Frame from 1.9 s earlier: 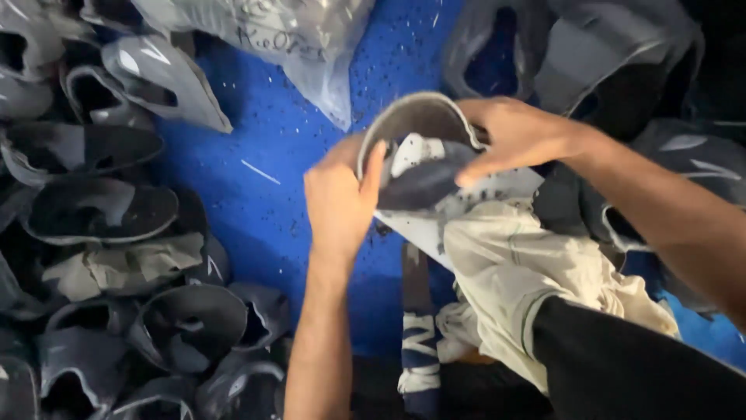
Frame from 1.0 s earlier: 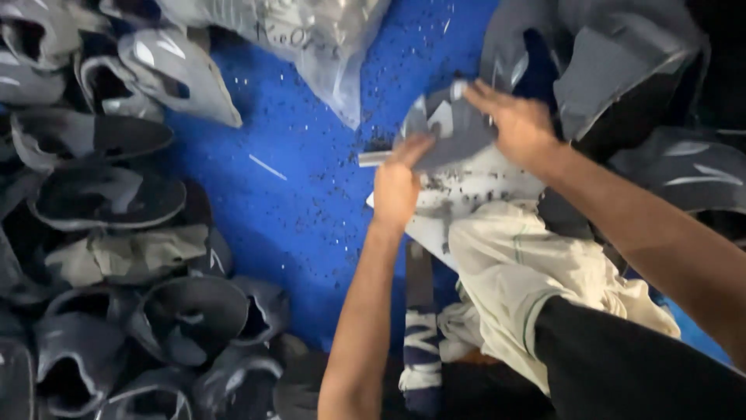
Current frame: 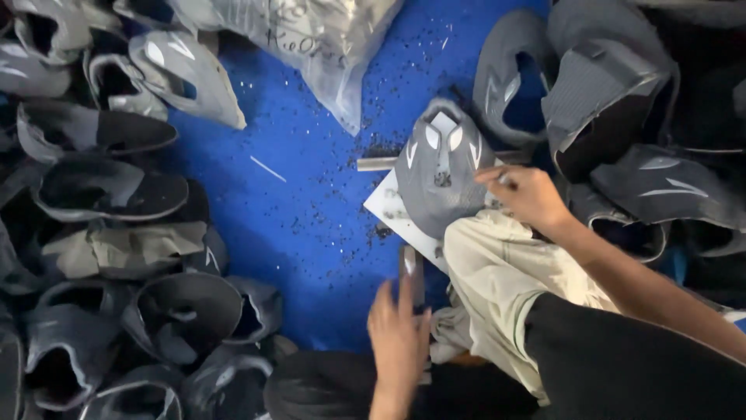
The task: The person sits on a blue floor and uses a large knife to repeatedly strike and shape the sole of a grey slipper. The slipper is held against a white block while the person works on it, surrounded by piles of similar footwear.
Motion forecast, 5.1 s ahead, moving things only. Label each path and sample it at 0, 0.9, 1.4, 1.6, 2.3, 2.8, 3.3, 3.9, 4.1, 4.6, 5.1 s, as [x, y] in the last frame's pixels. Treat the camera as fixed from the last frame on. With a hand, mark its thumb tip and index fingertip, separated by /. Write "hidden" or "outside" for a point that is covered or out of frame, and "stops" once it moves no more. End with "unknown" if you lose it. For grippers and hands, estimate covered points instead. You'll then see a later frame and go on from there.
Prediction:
large flat knife with cloth-wrapped handle: [413, 306] [412, 287] [417, 262] [408, 274] [399, 261] [412, 236] [427, 223] [401, 252] [386, 279] [405, 254] [410, 231]
small metal hole punch: [506, 180] [450, 157] [466, 136] [455, 146] [452, 136] [457, 122] [466, 98] [461, 91] [423, 153] stops
left hand: [432, 315]/[405, 279] [443, 334]/[398, 293] [442, 289]/[420, 283] [443, 292]/[418, 290] [443, 279]/[411, 274] [447, 262]/[420, 254] [454, 253]/[428, 245] [429, 279]/[406, 273] [423, 298]/[396, 293] [428, 274]/[407, 268] [431, 264]/[404, 252]
right hand: [493, 190]/[481, 183] [449, 165]/[446, 165] [455, 144]/[449, 150] [449, 145]/[444, 149] [445, 137]/[440, 141] [451, 120]/[445, 124] [456, 102]/[450, 107] [449, 100]/[447, 101] [416, 157]/[413, 158] [422, 156]/[414, 156] [427, 161]/[416, 157]

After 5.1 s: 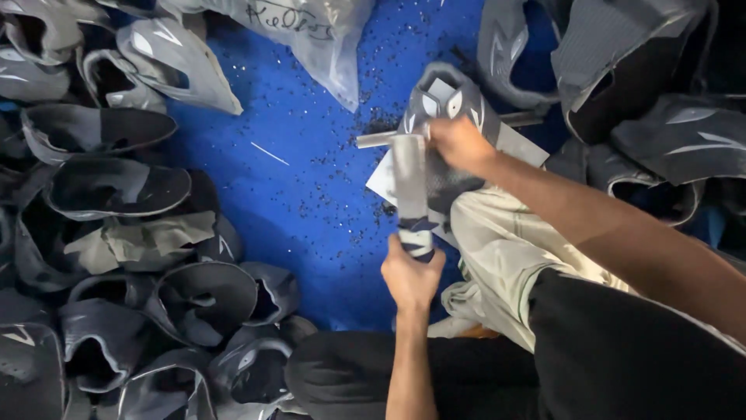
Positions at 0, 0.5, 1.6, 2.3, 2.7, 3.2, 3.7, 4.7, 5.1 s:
grey shoe upper with white markings: [449, 138] [449, 138] [449, 138] [71, 116] hidden hidden hidden hidden hidden
grey shoe upper with white markings: [518, 49] [518, 49] [518, 49] [557, 32] [431, 200] [442, 150] [439, 139] [444, 145] [444, 145]
large flat knife with cloth-wrapped handle: [413, 215] [415, 209] [398, 275] [424, 307] [424, 307] [424, 307] [424, 307] [442, 223] [313, 364]
small metal hole punch: [427, 132] [422, 112] [482, 50] [622, 77] [510, 173] [488, 150] [472, 133] [456, 126] [450, 124]
left hand: [438, 247]/[409, 236] [439, 239]/[410, 229] [426, 297]/[400, 291] [327, 180]/[324, 159] [383, 198]/[382, 192] [409, 197]/[417, 171] [438, 240]/[446, 204] [459, 261]/[434, 251] [437, 290]/[393, 289]
right hand: [430, 138]/[418, 134] [428, 121]/[416, 115] [477, 59]/[467, 54] [580, 103]/[577, 90] [493, 187]/[468, 151] [506, 151]/[463, 125] [472, 153]/[470, 136] [459, 154]/[443, 151] [444, 131]/[437, 133]

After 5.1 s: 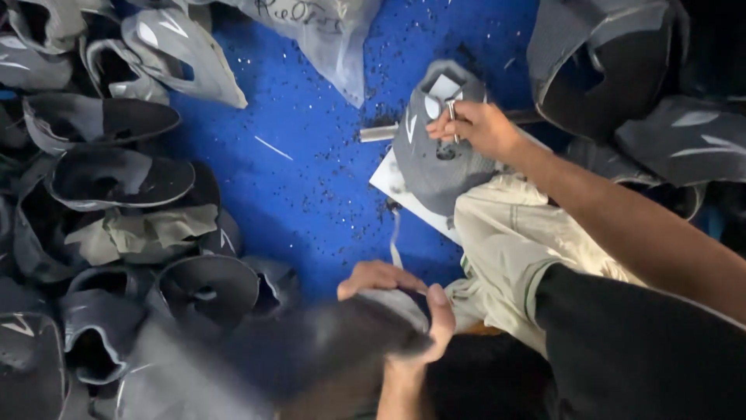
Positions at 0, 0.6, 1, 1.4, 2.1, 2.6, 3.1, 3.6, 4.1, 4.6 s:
large flat knife with cloth-wrapped handle: [315, 350] [359, 332] [339, 257] [415, 204] [394, 256] [391, 245] [415, 219] [417, 209] [393, 236] [370, 310]
small metal hole punch: [452, 120] [452, 115] [454, 94] [456, 86] [440, 109] [419, 149] [421, 137] [423, 124] [425, 111] [429, 89]
left hand: [438, 280]/[395, 279] [435, 245]/[404, 244] [439, 242]/[403, 238] [449, 229]/[422, 222] [432, 270]/[408, 270] [422, 247]/[403, 243] [434, 244]/[406, 237] [435, 238]/[406, 230] [432, 222]/[401, 217] [432, 219]/[397, 216]
right hand: [446, 127]/[439, 129] [449, 117]/[441, 121] [447, 93]/[439, 99] [451, 88]/[442, 91] [439, 99]/[438, 99] [426, 150]/[417, 150] [429, 140]/[414, 140] [425, 133]/[414, 131] [425, 119]/[417, 116] [431, 90]/[422, 94]

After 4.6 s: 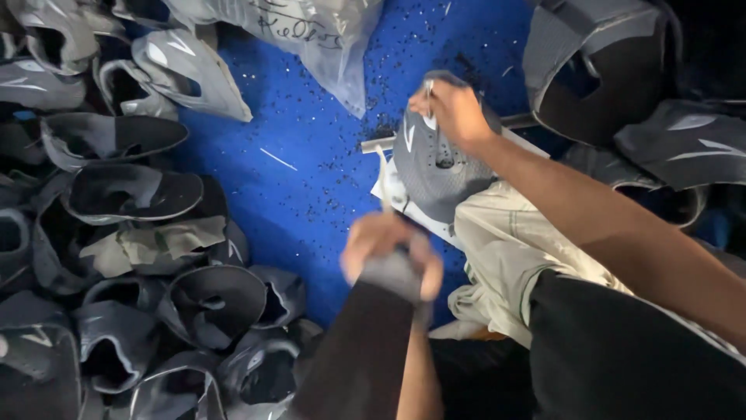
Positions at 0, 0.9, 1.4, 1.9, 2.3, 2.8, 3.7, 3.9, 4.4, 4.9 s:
grey shoe upper with white markings: [444, 147] [439, 102] hidden hidden hidden hidden hidden hidden hidden hidden
grey shoe upper with white markings: [599, 72] [555, 67] [389, 199] [417, 61] [435, 151] [442, 150] stops
large flat knife with cloth-wrapped handle: [373, 315] [410, 310] [423, 309] [423, 309] [423, 309] [423, 297] [422, 241] [380, 253] [415, 224] [402, 217]
small metal hole punch: [429, 98] [463, 157] [487, 198] [475, 171] [466, 151] [455, 128] [460, 130] [452, 124] [456, 116] [459, 98]
left hand: [431, 225]/[397, 222] [392, 108]/[370, 98] [373, 239]/[366, 233] [372, 94]/[372, 70] [418, 214]/[432, 190] [451, 313]/[409, 274] [448, 262]/[424, 253] [432, 273]/[399, 270] [447, 247]/[422, 240] [446, 238]/[418, 232]
right hand: [431, 99]/[422, 102] [556, 73]/[556, 76] [462, 214]/[458, 189] [445, 62]/[434, 28] [495, 191]/[465, 157] [449, 140]/[441, 134] [453, 133]/[445, 135] [446, 124]/[440, 129] [448, 126]/[442, 127] [448, 109]/[443, 108]

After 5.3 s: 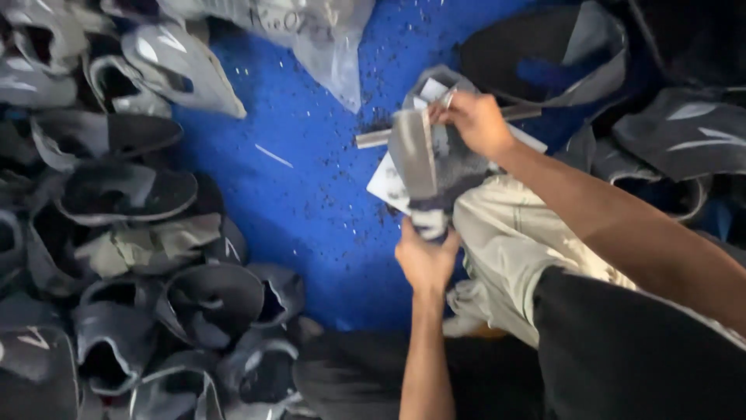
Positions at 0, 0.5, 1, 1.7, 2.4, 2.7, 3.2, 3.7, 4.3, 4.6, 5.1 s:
grey shoe upper with white markings: [443, 140] [443, 140] [443, 140] [443, 140] [443, 140] [443, 140] [443, 140] [344, 48] hidden hidden hidden
grey shoe upper with white markings: [543, 56] [543, 56] [543, 56] [543, 56] [543, 56] [543, 56] [543, 56] [570, 40] [416, 51] [435, 138] [438, 144]
large flat knife with cloth-wrapped handle: [423, 198] [423, 201] [332, 384] [402, 213] [389, 231] [361, 210] [408, 288] [419, 310] [419, 310] [419, 310] [427, 304]
small metal hole punch: [449, 102] [453, 83] [418, 134] [420, 124] [420, 103] [427, 79] [493, 54] [613, 72] [534, 95] [501, 105] [454, 119]
left hand: [452, 223]/[421, 210] [448, 223]/[417, 206] [404, 289]/[359, 292] [429, 236]/[402, 231] [428, 222]/[398, 217] [416, 227]/[383, 224] [430, 305]/[404, 294] [359, 135]/[343, 120] [369, 103]/[387, 61] [417, 207]/[436, 175] [443, 317]/[409, 281]
right hand: [445, 110]/[439, 108] [455, 82]/[445, 79] [417, 145]/[411, 146] [420, 130]/[410, 129] [419, 112]/[413, 104] [420, 80]/[417, 85] [481, 69]/[467, 62] [577, 94]/[579, 77] [459, 48]/[432, 11] [494, 179]/[461, 151] [450, 130]/[444, 128]

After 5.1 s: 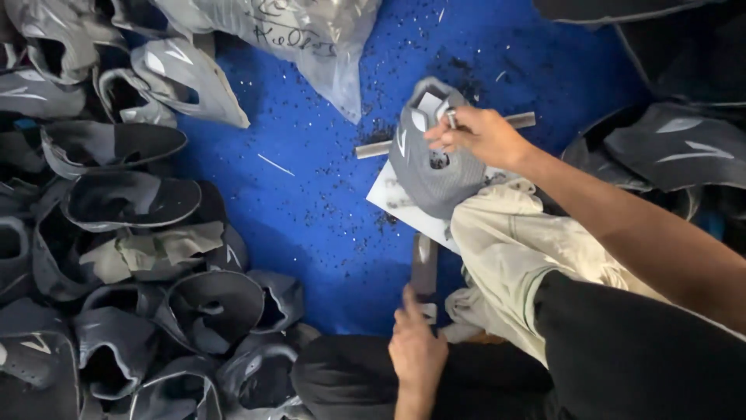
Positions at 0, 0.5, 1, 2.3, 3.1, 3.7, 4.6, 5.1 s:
large flat knife with cloth-wrapped handle: [423, 301] [349, 343] [354, 257] [420, 200] [378, 251] [384, 235] [398, 208] [405, 204]
small metal hole punch: [451, 121] [444, 141] [445, 123] [441, 118] [420, 120] [421, 123] [421, 131] hidden
left hand: [439, 315]/[407, 280] [427, 272]/[396, 259] [418, 269]/[387, 266] [441, 231]/[414, 224] [419, 264]/[394, 265] [421, 249]/[398, 247] [420, 229]/[396, 226] [424, 230]/[395, 221]
right hand: [447, 133]/[441, 131] [446, 150]/[435, 151] [440, 122]/[433, 126] [443, 122]/[430, 120] [419, 117]/[418, 117] [419, 132]/[411, 133] [422, 133]/[409, 134] [424, 132]/[409, 124]

